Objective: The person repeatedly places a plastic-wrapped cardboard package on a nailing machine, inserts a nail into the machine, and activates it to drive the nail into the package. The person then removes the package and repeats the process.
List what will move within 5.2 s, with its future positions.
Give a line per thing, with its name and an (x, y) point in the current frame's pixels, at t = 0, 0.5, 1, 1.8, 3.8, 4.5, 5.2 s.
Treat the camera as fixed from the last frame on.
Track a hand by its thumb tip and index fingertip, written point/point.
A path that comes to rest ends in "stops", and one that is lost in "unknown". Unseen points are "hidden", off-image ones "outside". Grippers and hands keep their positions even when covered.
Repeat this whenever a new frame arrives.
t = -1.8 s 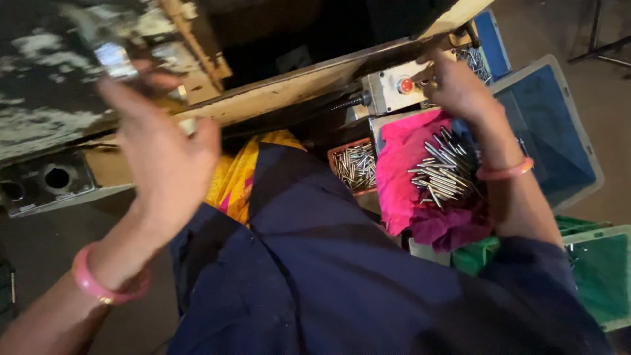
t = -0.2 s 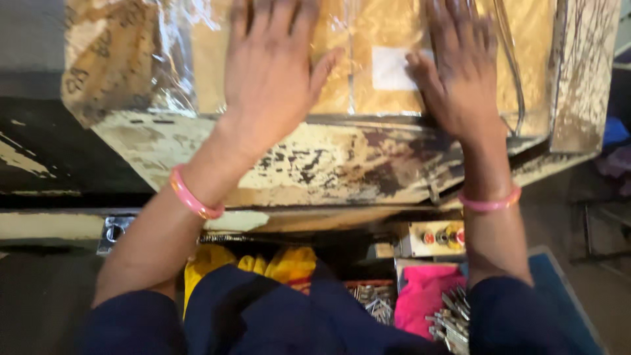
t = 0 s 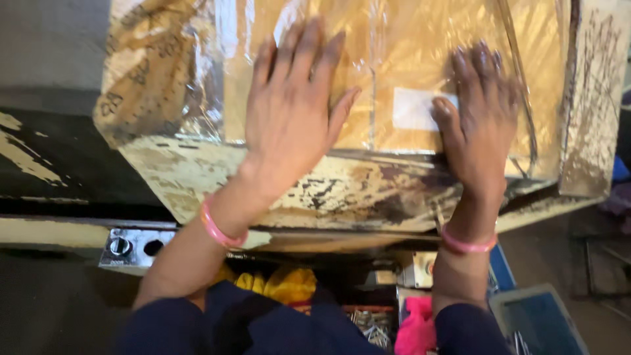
left hand: (353, 91)/(333, 40) (325, 114)/(321, 80) (319, 113)/(318, 76) (320, 116)/(318, 77) (317, 117)/(315, 79) stops
right hand: (440, 98)/(463, 53) (450, 107)/(466, 75) (461, 123)/(468, 87) (462, 130)/(469, 89) (457, 131)/(464, 90) stops

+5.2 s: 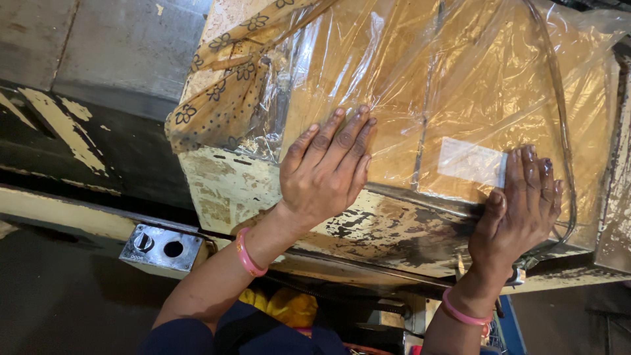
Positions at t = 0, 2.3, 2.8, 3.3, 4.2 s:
sliding machine door topped with plastic-wrapped cardboard: (394, 136) (394, 136) (394, 136) (394, 136) (168, 112)
steel pin: hidden hidden (443, 335) (418, 297) (377, 104)
right hand: (503, 190)/(510, 152) outside (445, 341)/(446, 336) (427, 306)/(423, 294) (365, 92)/(366, 93)

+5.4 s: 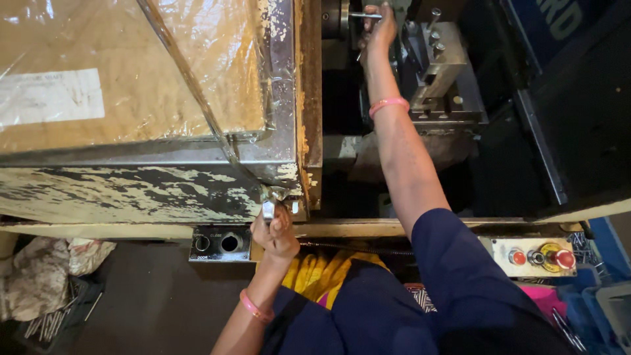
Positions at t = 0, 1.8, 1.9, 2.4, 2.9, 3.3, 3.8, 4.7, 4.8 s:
sliding machine door topped with plastic-wrapped cardboard: (128, 113) (161, 157) (161, 157) (161, 157) (161, 157) (161, 157) (247, 186) (405, 191) (406, 188)
black rotary switch knob: (201, 244) (206, 252) (205, 254) (202, 250) (200, 256) (240, 259) stops
steel pin: (361, 53) hidden hidden hidden hidden (363, 27) hidden hidden hidden
steel pin: (365, 16) hidden hidden hidden hidden hidden (408, 152) hidden hidden
left hand: (274, 219)/(282, 218) (203, 254)/(198, 256) (203, 255)/(199, 253) (196, 247)/(208, 259) (203, 256)/(193, 254) (285, 240)/(274, 216) (277, 222)/(230, 202) (544, 227)/(550, 184) (563, 231)/(575, 188)
right hand: outside/(369, 8) (383, 17)/(377, 35) (383, 16)/(377, 35) (378, 16)/(372, 34) (367, 22)/(363, 32) (360, 23)/(357, 43) (404, 163)/(410, 159) (570, 271)/(559, 237) (612, 277)/(608, 254)

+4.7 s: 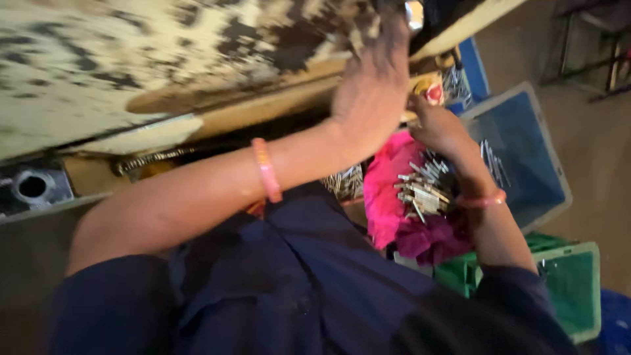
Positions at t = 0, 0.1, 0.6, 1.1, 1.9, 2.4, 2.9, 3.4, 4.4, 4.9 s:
sliding machine door topped with plastic-wrapped cardboard: (207, 49) (211, 45) outside stops
left hand: (386, 81)/(387, 16) (403, 82)/(413, 18) (303, 32)/outside unknown
right hand: (419, 129)/(413, 97) (451, 128)/(451, 107) (569, 64)/(592, 31) unknown

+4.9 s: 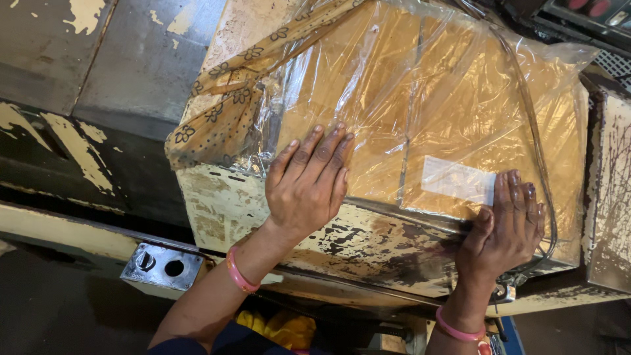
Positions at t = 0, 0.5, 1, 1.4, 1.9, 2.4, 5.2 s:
left hand: (343, 166)/(347, 134) (343, 163)/(345, 131) (342, 165)/(346, 134) (341, 165)/(345, 135) (341, 164)/(345, 133) (339, 164)/(342, 133) (456, 275)/(440, 279)
right hand: (494, 211)/(497, 179) (494, 209)/(497, 178) (494, 210)/(496, 178) (493, 211)/(496, 177) (492, 211)/(495, 176) (491, 210)/(495, 173) (436, 341)/(436, 335)

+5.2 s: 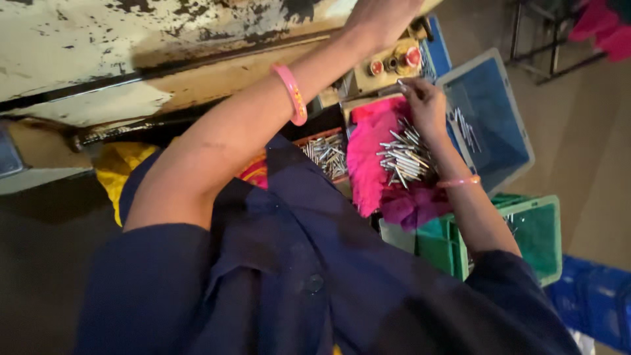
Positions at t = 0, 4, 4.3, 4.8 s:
left hand: outside/(403, 5) outside outside outside
right hand: (404, 89)/(404, 82) outside outside outside

